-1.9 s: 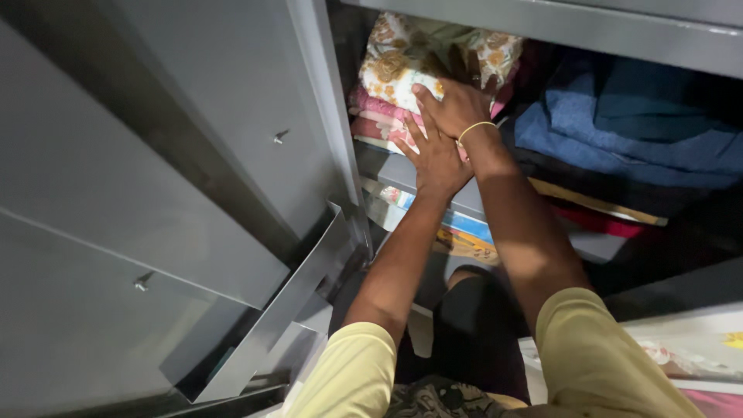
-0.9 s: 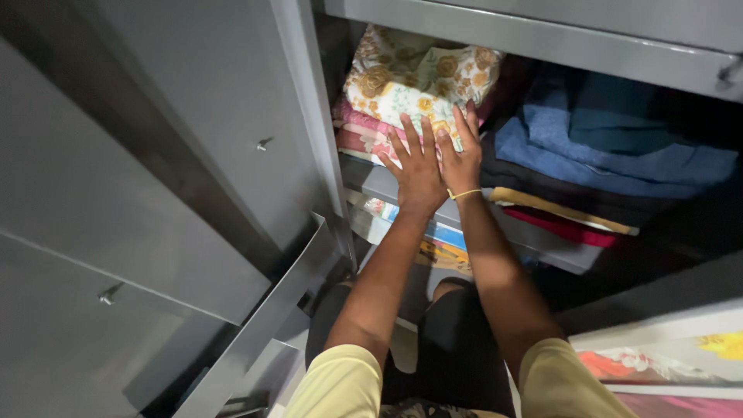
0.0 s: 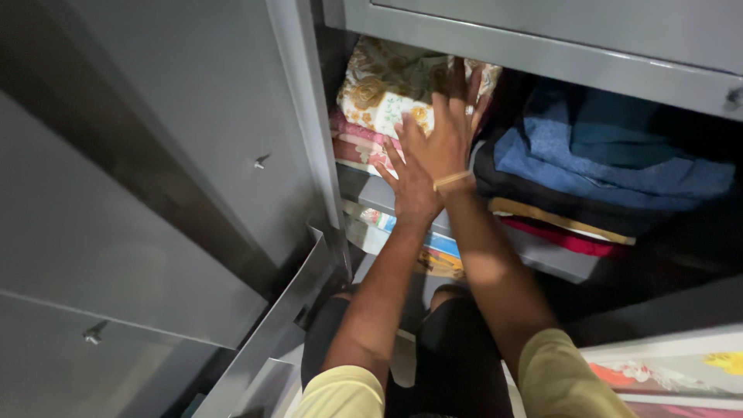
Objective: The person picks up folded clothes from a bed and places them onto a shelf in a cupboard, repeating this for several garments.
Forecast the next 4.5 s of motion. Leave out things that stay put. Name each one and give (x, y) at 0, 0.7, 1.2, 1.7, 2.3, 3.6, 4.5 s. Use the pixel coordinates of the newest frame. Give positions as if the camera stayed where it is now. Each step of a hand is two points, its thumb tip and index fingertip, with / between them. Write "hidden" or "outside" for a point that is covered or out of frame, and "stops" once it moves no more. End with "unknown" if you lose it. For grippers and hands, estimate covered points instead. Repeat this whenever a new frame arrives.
folded white and orange floral clothes: (412, 86) (425, 88) (427, 93) (429, 91) (426, 88) (430, 92) (418, 88)
left hand: (445, 176)/(411, 132) (439, 181)/(421, 146) (440, 187)/(423, 152) (441, 176)/(418, 141) (464, 182)/(411, 127) (456, 179)/(412, 134) (448, 171)/(407, 135)
right hand: (410, 115)/(435, 79) (354, 111)/(359, 89) (342, 121)/(357, 98) (341, 103)/(336, 94) (326, 104)/(320, 75) (341, 114)/(335, 78) (364, 121)/(385, 99)

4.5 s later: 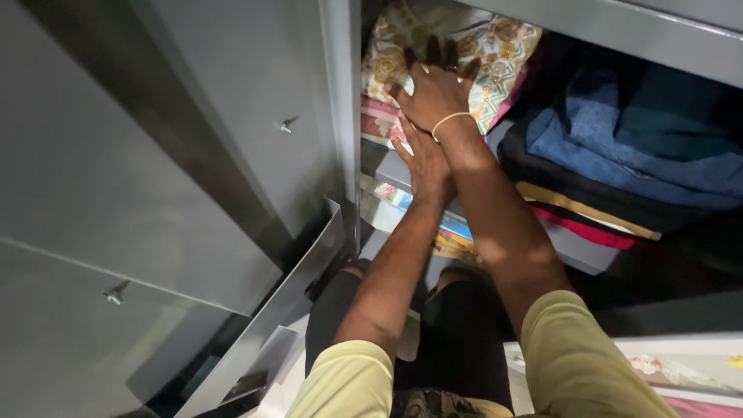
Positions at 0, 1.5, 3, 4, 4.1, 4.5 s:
folded white and orange floral clothes: (453, 52) (456, 126) (438, 87) (444, 112) stops
left hand: (475, 146)/(435, 104) (455, 142)/(433, 112) (464, 138)/(431, 100) (441, 172)/(425, 125) (443, 185)/(427, 132) (558, 330)/(574, 207)
right hand: (390, 85)/(415, 63) (455, 138)/(483, 116) (460, 136)/(505, 105) (443, 161)/(476, 118) (448, 174)/(478, 126) (627, 309)/(629, 196)

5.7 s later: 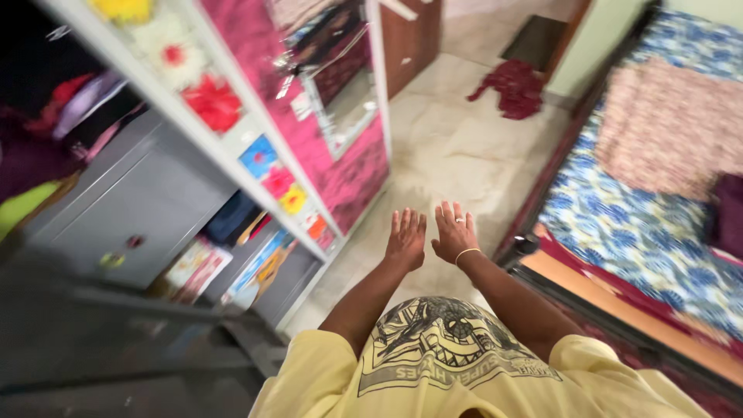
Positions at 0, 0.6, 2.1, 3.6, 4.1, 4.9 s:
left hand: (419, 247)/(421, 213) (601, 282)/(623, 242) outside outside outside outside
right hand: (434, 243)/(438, 206) (620, 281)/(650, 244) outside outside outside outside

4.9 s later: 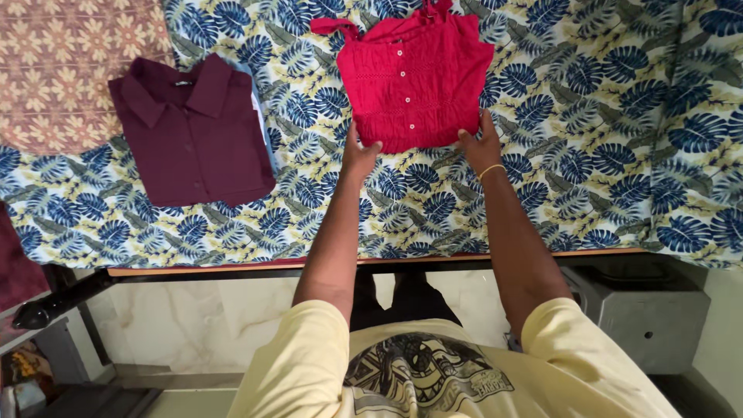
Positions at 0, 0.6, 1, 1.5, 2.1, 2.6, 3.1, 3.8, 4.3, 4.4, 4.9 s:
folded red buttoned tops: (414, 84) (414, 84) (418, 90) (409, 193) (404, 205) (348, 247) (251, 354) outside outside outside outside
left hand: (380, 143)/(352, 121) (367, 160)/(354, 149) (379, 143)/(381, 142) (347, 226)/(350, 222) (388, 201)/(384, 194) (314, 276)/(315, 260) (203, 414)/(218, 387) outside outside outside outside
right hand: (461, 130)/(480, 109) (469, 144)/(478, 131) (464, 134)/(461, 134) (463, 224)/(472, 211) (425, 191)/(423, 191) (372, 234)/(370, 235) (237, 356)/(233, 320) outside outside outside outside

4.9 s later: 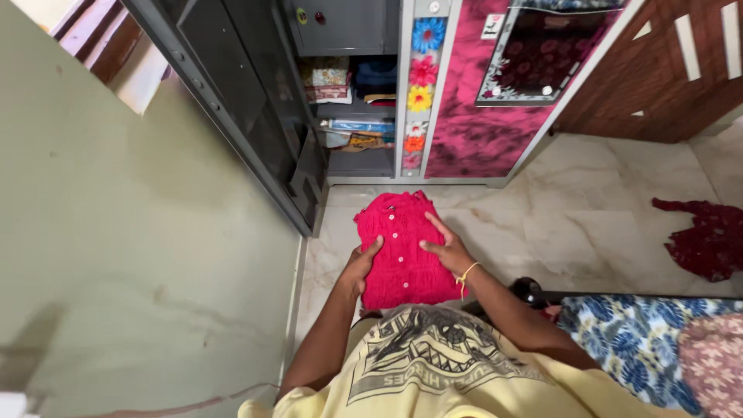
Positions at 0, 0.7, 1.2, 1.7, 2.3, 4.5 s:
folded red buttoned tops: (404, 251) (354, 148) (355, 90) (348, 84) (342, 91) (323, 67)
left hand: (381, 239)/(387, 241) (337, 141)/(348, 155) (336, 95)/(347, 108) (333, 92)/(337, 101) (326, 101)/(331, 99) (328, 68)/(325, 65)
right hand: (420, 247)/(424, 216) (378, 152)/(380, 135) (374, 92)/(373, 76) (367, 83)/(363, 72) (360, 93)/(361, 78) unknown

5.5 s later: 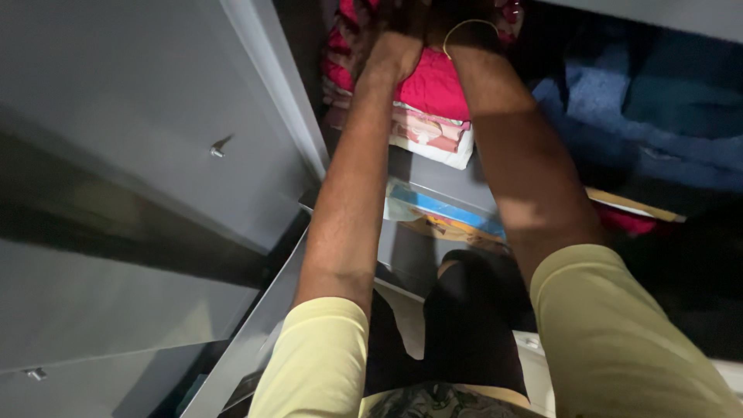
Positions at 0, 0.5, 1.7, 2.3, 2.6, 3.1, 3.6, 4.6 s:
folded red buttoned tops: (420, 60) (422, 61) (411, 57) (411, 74) stops
left hand: (423, 17)/outside (425, 6)/outside (452, 88)/(418, 38) (428, 192)/(389, 150) (415, 202)/(394, 165) (409, 216)/(396, 169) outside/(444, 332) unknown
right hand: (424, 14)/(434, 7) (414, 10)/(428, 4) (432, 9)/outside (427, 187)/(447, 151) (409, 197)/(446, 154) (417, 218)/(435, 168) outside/(480, 348) unknown

